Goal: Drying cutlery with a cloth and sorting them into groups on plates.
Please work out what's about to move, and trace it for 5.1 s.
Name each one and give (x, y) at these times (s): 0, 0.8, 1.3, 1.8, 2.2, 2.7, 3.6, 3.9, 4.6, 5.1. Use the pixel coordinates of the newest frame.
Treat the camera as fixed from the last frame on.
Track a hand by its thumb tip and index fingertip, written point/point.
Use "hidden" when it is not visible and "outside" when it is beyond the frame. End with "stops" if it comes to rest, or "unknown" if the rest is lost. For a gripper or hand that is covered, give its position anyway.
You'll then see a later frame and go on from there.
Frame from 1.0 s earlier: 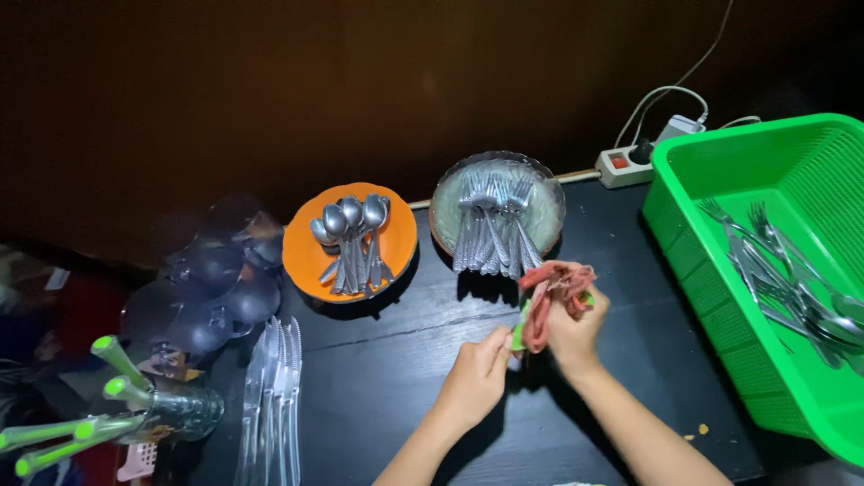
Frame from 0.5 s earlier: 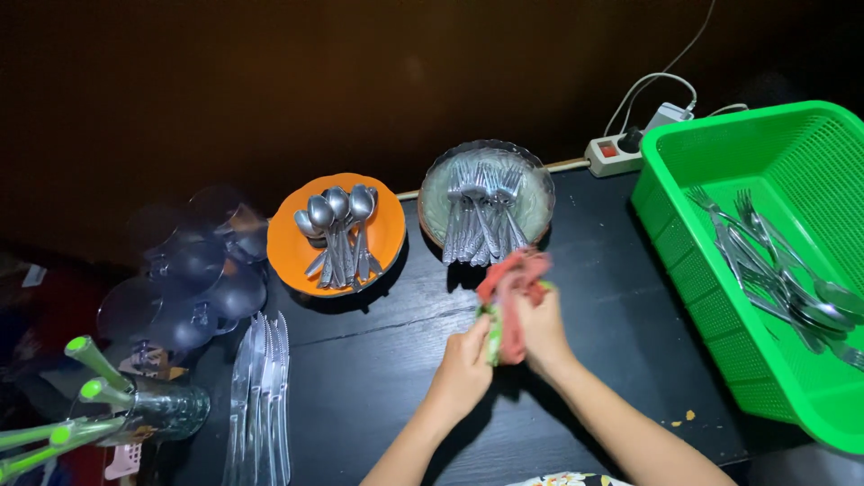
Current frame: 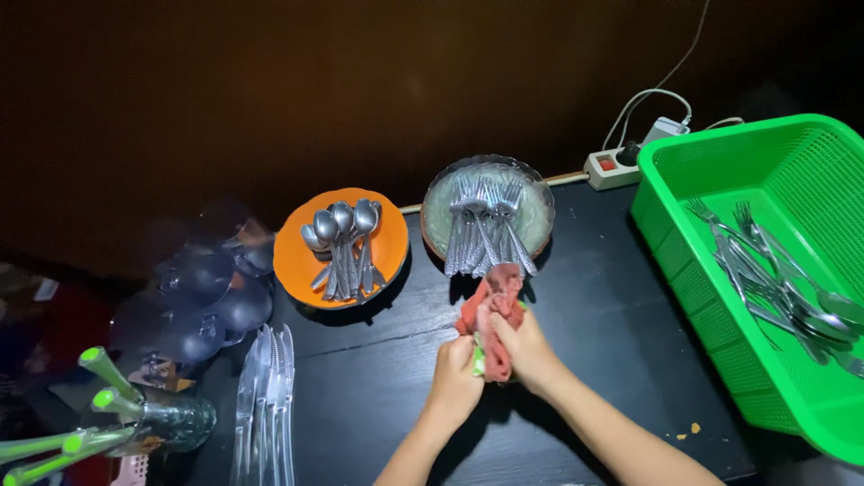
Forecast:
pink and green cloth: (491, 319) (499, 375) (585, 360) outside (807, 275) (854, 208) (487, 317) (493, 300) (527, 295) (572, 264)
metal spoon: hidden (437, 327) (349, 261) (347, 257) hidden hidden hidden hidden hidden hidden
metal fork: hidden hidden hidden hidden hidden (845, 140) hidden hidden hidden (474, 293)
left hand: (487, 343)/(486, 351) (396, 302)/(425, 297) (292, 210)/(308, 206) (332, 225)/(329, 212) (410, 289)/(420, 277) (437, 303)/(447, 294) (489, 358)/(495, 363) (484, 351)/(484, 369) (501, 354)/(500, 375) (468, 334)/(475, 359)
right hand: (505, 311)/(495, 304) (464, 347)/(462, 364) (580, 352)/(565, 336) outside (807, 259)/(818, 247) (840, 203)/outside (494, 289)/(482, 278) (498, 286)/(490, 275) (528, 280)/(520, 277) (570, 265)/(565, 243)

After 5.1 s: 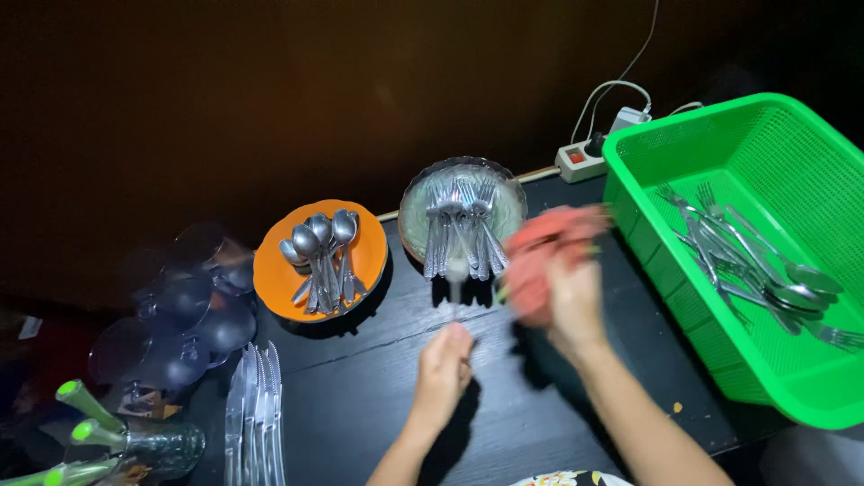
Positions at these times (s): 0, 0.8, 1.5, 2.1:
pink and green cloth: (544, 259) (491, 397) (530, 359) (814, 251)
metal fork: (456, 294) (414, 342) (481, 286) (460, 212)
left hand: (452, 335)/(460, 359) (368, 315)/(397, 307) (443, 242)/(461, 243) (468, 162)/(460, 144)
right hand: (542, 260)/(536, 239) (441, 361)/(439, 379) (497, 329)/(499, 345) (767, 234)/(770, 239)

